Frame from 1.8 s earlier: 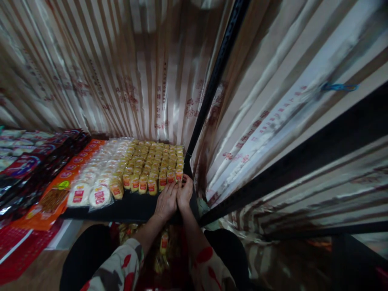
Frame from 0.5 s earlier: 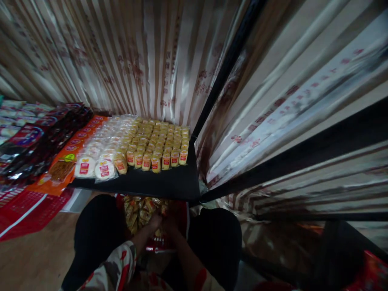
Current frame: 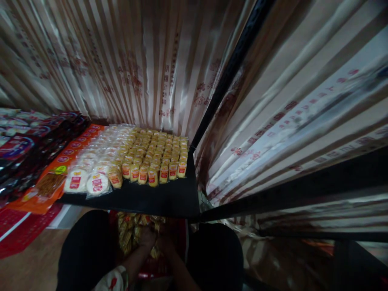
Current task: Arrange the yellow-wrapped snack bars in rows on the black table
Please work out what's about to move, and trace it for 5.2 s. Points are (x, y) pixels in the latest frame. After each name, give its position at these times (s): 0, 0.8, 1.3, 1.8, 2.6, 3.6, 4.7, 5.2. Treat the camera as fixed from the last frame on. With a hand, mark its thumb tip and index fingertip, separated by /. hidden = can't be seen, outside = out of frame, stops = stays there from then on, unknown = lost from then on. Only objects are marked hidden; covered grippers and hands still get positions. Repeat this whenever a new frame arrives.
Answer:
yellow-wrapped snack bar: hidden (145, 224) (178, 187) (183, 174) stops

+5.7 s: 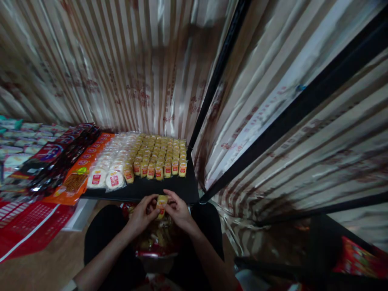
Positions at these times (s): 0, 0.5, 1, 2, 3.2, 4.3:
yellow-wrapped snack bar: (161, 205) (174, 168) (191, 140) (191, 146) hidden (187, 148)
left hand: (159, 209)/(159, 198) (173, 167)/(173, 159) (190, 142)/(191, 136) (190, 146)/(190, 146) (193, 147)/(195, 147) (134, 208)/(137, 211)
right hand: (163, 205)/(163, 192) (185, 169)/(185, 162) (192, 155)/(196, 151) (188, 156)/(187, 155) (189, 164)/(190, 159) (146, 219)/(144, 219)

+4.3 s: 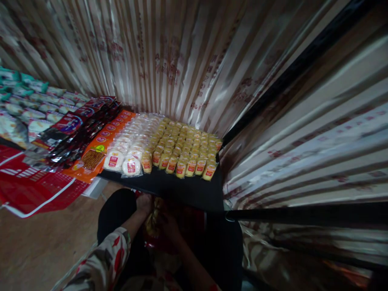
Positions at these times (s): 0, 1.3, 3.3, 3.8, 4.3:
left hand: (147, 199)/(150, 201) (180, 218)/(181, 206) (228, 148)/(229, 144) (227, 145)/(231, 145) (233, 165)/(232, 167)
right hand: (159, 215)/(156, 213) (181, 215)/(182, 201) unknown

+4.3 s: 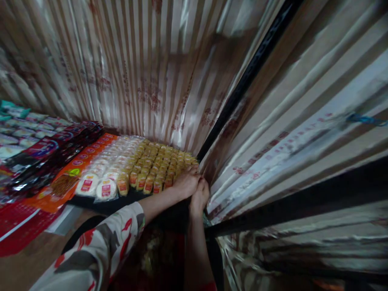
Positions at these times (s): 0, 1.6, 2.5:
left hand: (200, 180)/(200, 182) (128, 240)/(132, 229) (143, 232)/(142, 213)
right hand: (201, 183)/(198, 178) (130, 241)/(128, 239) (158, 230)/(163, 217)

